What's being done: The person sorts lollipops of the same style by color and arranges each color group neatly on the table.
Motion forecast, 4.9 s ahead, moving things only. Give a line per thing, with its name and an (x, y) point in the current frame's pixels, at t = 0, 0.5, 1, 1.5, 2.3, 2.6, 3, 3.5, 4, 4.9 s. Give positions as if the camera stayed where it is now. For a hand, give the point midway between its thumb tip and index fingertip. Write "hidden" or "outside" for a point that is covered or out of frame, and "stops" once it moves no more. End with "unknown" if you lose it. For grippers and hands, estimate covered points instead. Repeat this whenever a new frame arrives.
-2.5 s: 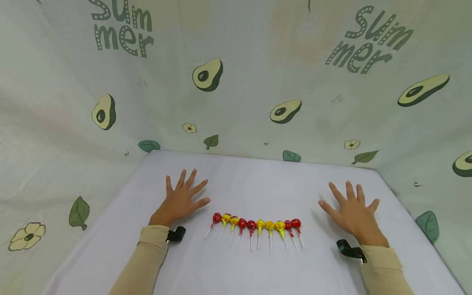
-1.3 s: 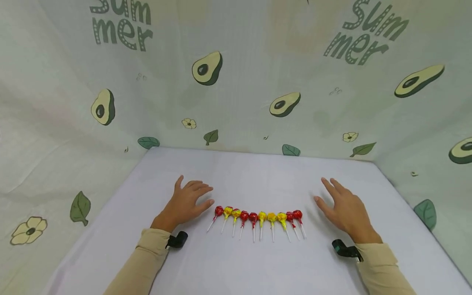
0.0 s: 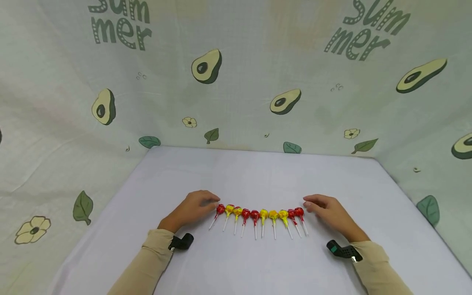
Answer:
red lollipop: (299, 214) (299, 214) (301, 215) (300, 213) (301, 213) (302, 212) (302, 210) (302, 204) (295, 197) (285, 181)
right hand: (307, 204) (304, 207) (302, 212) (302, 213) (304, 213) (304, 212) (305, 209) (306, 204) (297, 195) (287, 179)

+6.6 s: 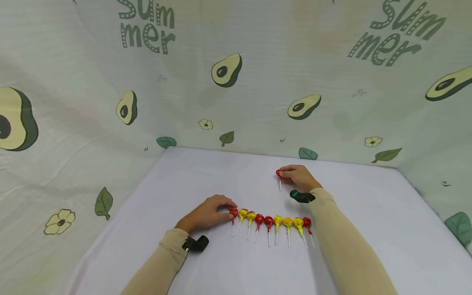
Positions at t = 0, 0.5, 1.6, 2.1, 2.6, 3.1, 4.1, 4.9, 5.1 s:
right hand: (282, 173) (278, 173) (277, 172) (280, 172) (289, 173) (296, 178) (307, 201) (315, 212) (314, 214)

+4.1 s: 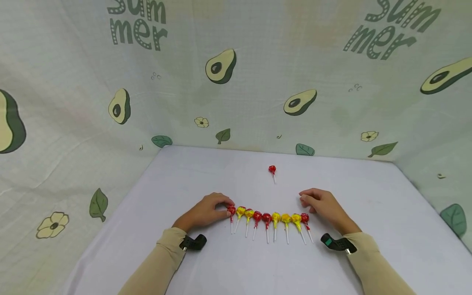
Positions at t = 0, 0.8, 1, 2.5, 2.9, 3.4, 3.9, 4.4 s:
red lollipop: (232, 212) (231, 212) (231, 211) (230, 205) (231, 202) (238, 195) (242, 185) (252, 182)
left hand: (233, 213) (234, 213) (234, 213) (233, 206) (232, 202) (240, 193) (243, 184) (253, 181)
right hand: (304, 197) (313, 208) (312, 210) (308, 219) stops

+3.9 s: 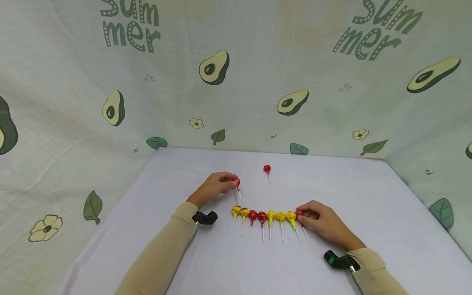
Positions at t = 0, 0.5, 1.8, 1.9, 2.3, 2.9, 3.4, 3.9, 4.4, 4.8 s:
red lollipop: (237, 184) (247, 181) (256, 171) (258, 172) (260, 172) stops
left hand: (238, 183) (248, 180) (258, 169) (259, 169) (261, 171) (262, 168) stops

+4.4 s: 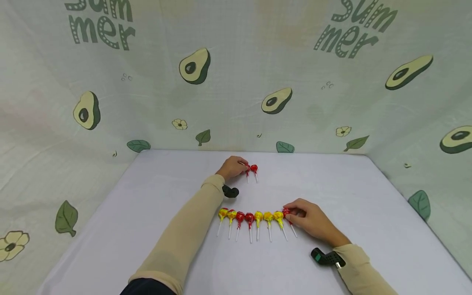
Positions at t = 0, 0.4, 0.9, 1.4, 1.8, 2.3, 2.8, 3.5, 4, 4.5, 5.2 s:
left hand: (250, 168) (249, 167) (248, 167) (248, 167) (249, 168) (249, 169) (246, 168) (239, 183) (230, 198) (229, 208) (226, 211)

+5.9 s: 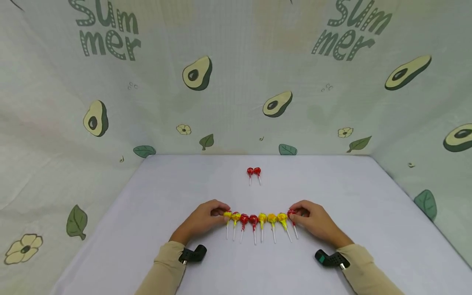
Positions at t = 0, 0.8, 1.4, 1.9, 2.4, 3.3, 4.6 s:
red lollipop: (292, 215) (294, 209) (292, 199) (289, 196) (282, 188) (279, 177) (268, 172)
right hand: (293, 216) (295, 208) (293, 197) (290, 192) (284, 186) (280, 174) (269, 169)

